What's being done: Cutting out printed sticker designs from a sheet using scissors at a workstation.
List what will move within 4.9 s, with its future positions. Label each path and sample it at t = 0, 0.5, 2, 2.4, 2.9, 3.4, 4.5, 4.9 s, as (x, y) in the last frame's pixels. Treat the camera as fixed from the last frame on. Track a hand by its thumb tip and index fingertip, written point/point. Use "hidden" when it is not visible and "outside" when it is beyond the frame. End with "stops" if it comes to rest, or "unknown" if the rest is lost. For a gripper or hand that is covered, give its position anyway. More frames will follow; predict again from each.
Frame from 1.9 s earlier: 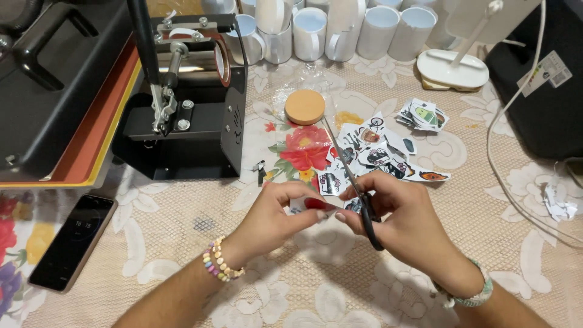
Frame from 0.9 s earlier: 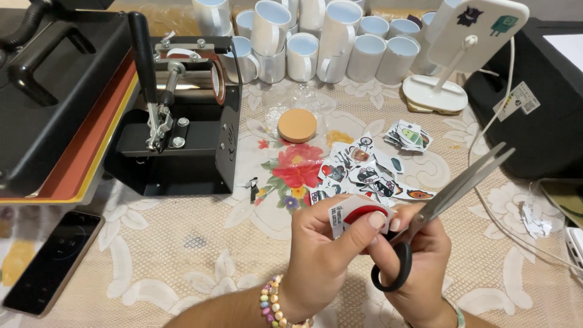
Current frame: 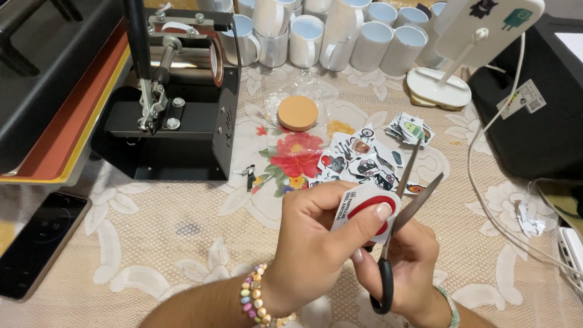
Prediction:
black-handled scissors: (388, 235) (387, 232) (389, 235) (388, 235) (386, 235) (399, 227) (392, 223) (390, 224)
red heart sticker: (368, 212) (368, 211) (361, 213) (359, 211) (349, 212) (374, 196) (367, 189) (362, 187)
left hand: (386, 208)/(378, 226) (385, 207)/(379, 223) (377, 217)/(375, 216) (372, 217)/(376, 208) (365, 220)/(359, 222) (383, 205)/(393, 200) (379, 192)/(380, 193) (374, 191)/(372, 195)
right hand: (355, 248)/(365, 243) (356, 244)/(364, 237) (360, 251)/(368, 251) (361, 253)/(374, 260) (363, 261)/(386, 267) (366, 247)/(381, 251) (362, 236)/(364, 226) (363, 239)/(380, 244)

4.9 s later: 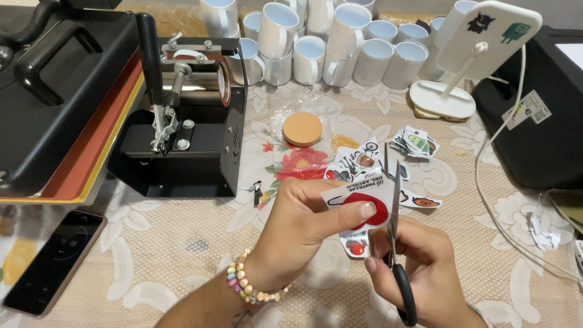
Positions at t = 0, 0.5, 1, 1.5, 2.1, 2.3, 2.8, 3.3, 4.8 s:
black-handled scissors: (393, 241) (389, 236) (391, 236) (391, 243) (393, 249) (394, 248) (407, 244) (404, 247) (405, 253)
red heart sticker: (362, 206) (354, 209) (358, 214) (355, 216) (358, 224) (358, 223) (377, 214) (373, 219) (372, 230)
left hand: (373, 210)/(372, 214) (368, 214)/(370, 204) (370, 222)/(364, 219) (367, 223)/(369, 216) (366, 231)/(367, 229) (365, 231)/(366, 231) (378, 212)/(368, 235) (377, 220)/(371, 238) (378, 231)/(375, 237)
right hand: (366, 256)/(383, 261) (370, 261)/(383, 267) (368, 261)/(385, 269) (372, 266)/(391, 273) (376, 273)/(394, 277) (378, 273)/(397, 280) (382, 263)/(403, 271) (381, 268)/(397, 275) (385, 275)/(402, 283)

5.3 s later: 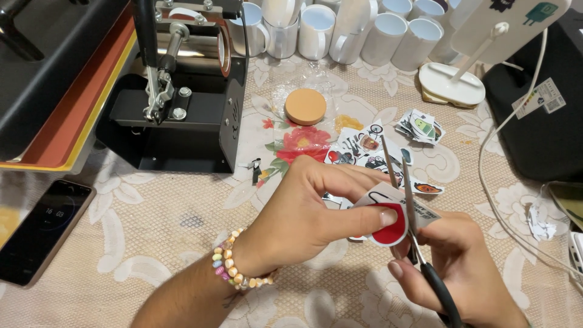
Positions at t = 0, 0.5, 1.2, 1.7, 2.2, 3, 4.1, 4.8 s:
black-handled scissors: (414, 239) (412, 239) (408, 241) (410, 236) (414, 241) (431, 233) (413, 238) (412, 234)
red heart sticker: (387, 217) (384, 224) (377, 227) (380, 222) (390, 227) (432, 233) (415, 247) (420, 244)
left hand: (394, 217)/(385, 222) (392, 198)/(391, 200) (389, 202)/(387, 203) (387, 196)/(388, 192) (388, 203)/(388, 203) (398, 217)/(401, 218) (394, 221)/(393, 216) (391, 222)/(392, 227)
right hand: (388, 261)/(404, 267) (387, 262)/(409, 269) (383, 264)/(406, 271) (387, 262)/(381, 239) (386, 264)/(393, 262) (396, 261)/(398, 210) (377, 270)/(384, 268) (378, 271)/(394, 268)

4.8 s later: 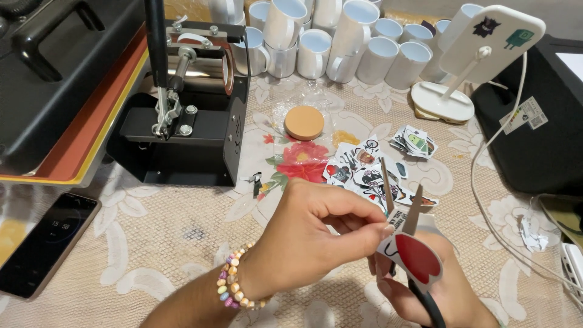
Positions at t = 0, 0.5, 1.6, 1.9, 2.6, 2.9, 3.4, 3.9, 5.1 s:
black-handled scissors: (406, 244) (406, 240) (404, 231) (403, 231) (408, 234) (410, 235) (413, 231) (408, 237) (417, 231)
red heart sticker: (412, 251) (414, 247) (415, 237) (417, 238) (422, 251) (419, 254) (402, 249) (379, 241) (361, 245)
left hand: (384, 231)/(386, 235) (385, 230)/(390, 228) (392, 223)/(390, 226) (390, 224)/(388, 227) (392, 237)/(388, 240) (391, 236)/(389, 237) (381, 222)/(382, 222) (371, 209)/(371, 209) (387, 200)/(384, 196)
right hand: (375, 279)/(390, 277) (375, 271)/(383, 272) (371, 259)/(379, 257) (370, 258)/(377, 250) (374, 262)/(393, 263) (377, 264)/(402, 263) (373, 261)/(394, 263) (371, 256)/(376, 252) (382, 249)/(394, 249)

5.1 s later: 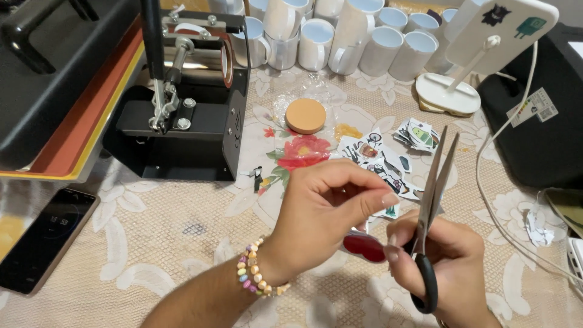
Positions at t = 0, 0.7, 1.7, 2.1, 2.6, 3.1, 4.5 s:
black-handled scissors: (423, 228) (509, 204) (461, 240) (392, 234) (415, 202) (389, 231) (395, 227)
red heart sticker: (364, 244) (342, 248) (340, 245) (341, 241) (354, 203) (357, 186) (366, 185)
left hand: (392, 197)/(388, 193) (349, 242)/(339, 234) (330, 245)/(335, 243) (344, 233)/(358, 233) (384, 209)/(379, 192) (389, 186)/(393, 184) (401, 188)/(384, 219)
right hand: (386, 247)/(398, 246) (479, 214)/(484, 221) (478, 230)/(440, 222) (362, 249)/(370, 234) (375, 212)/(393, 209) (353, 245)/(373, 245) (359, 241)/(377, 243)

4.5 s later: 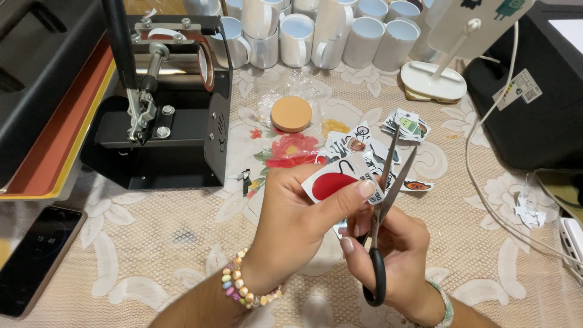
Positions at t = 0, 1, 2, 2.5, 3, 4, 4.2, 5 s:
black-handled scissors: (379, 222) (364, 230) (382, 224) (382, 225) (392, 218) (388, 223) (385, 224) (371, 230)
red heart sticker: (341, 184) (326, 185) (356, 184) (357, 189) (376, 184) (368, 184) stops
left hand: (375, 186)/(360, 218) (353, 194)/(311, 214) (372, 191)/(357, 212) (374, 195)/(353, 223) (380, 204)/(380, 192) (366, 192)/(367, 191) (364, 190)/(362, 192) (359, 183)/(358, 178)
right hand: (344, 240)/(362, 240) (333, 249)/(349, 248) (346, 240)/(362, 237) (347, 240)/(362, 240) (356, 235)/(372, 235) (355, 242)/(363, 230) (350, 245)/(367, 246) (342, 250)/(358, 251)

